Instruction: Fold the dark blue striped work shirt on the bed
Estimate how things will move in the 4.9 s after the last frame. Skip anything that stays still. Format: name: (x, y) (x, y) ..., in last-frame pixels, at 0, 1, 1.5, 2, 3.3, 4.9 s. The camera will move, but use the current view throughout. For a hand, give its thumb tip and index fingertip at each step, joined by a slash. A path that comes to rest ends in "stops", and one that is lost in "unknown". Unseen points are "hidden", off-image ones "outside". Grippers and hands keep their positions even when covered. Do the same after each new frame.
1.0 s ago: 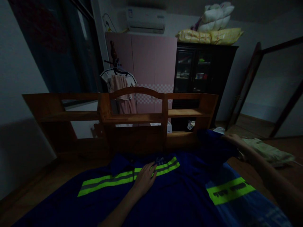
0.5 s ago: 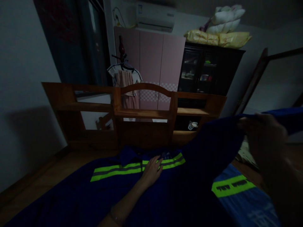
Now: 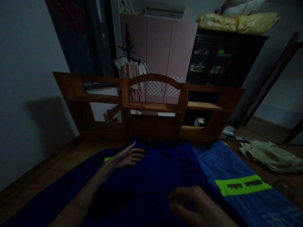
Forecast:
dark blue striped work shirt: (149, 186) (151, 195) (151, 199) (149, 195) (149, 194) hidden

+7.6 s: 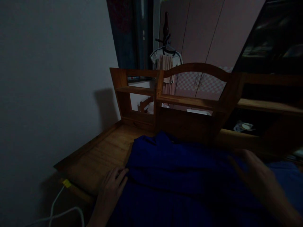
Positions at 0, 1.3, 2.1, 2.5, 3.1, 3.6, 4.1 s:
dark blue striped work shirt: (173, 189) (170, 191) (173, 196) (174, 194) (174, 193) (172, 191) (170, 190)
left hand: (125, 177)/(128, 170) (127, 182)/(134, 170) (194, 195)/(201, 197) (198, 199)/(201, 194) (206, 205)/(211, 205) (208, 204)/(209, 196) (204, 197)/(203, 178)

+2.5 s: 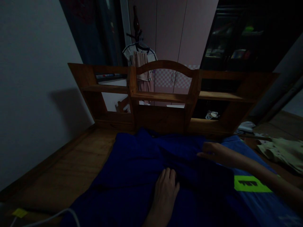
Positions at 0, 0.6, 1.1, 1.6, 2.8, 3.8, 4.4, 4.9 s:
left hand: (175, 180)/(177, 175) (180, 183)/(183, 182) (180, 181)/(182, 174) (178, 177)/(176, 161) (178, 177)/(177, 168) stops
right hand: (200, 157)/(204, 158) (202, 137)/(205, 140) unknown

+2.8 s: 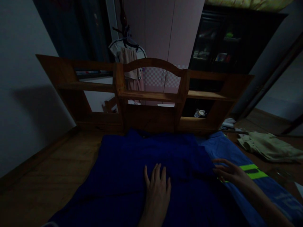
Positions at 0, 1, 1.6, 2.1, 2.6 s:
left hand: (169, 177)/(168, 168) (168, 177)/(168, 167) (169, 177)/(167, 167) (171, 179)/(169, 166) (181, 191)/(180, 171)
right hand: (216, 170)/(213, 163) (209, 160)/(208, 157) (197, 161)/(195, 161) (200, 157)/(203, 162) (201, 154)/(198, 153)

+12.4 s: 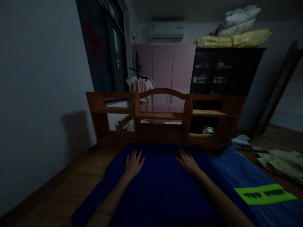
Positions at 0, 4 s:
dark blue striped work shirt: (159, 187) (155, 153)
left hand: (144, 158)/(141, 151) (98, 125)/(107, 123)
right hand: (177, 159)/(179, 150) (226, 119)/(216, 119)

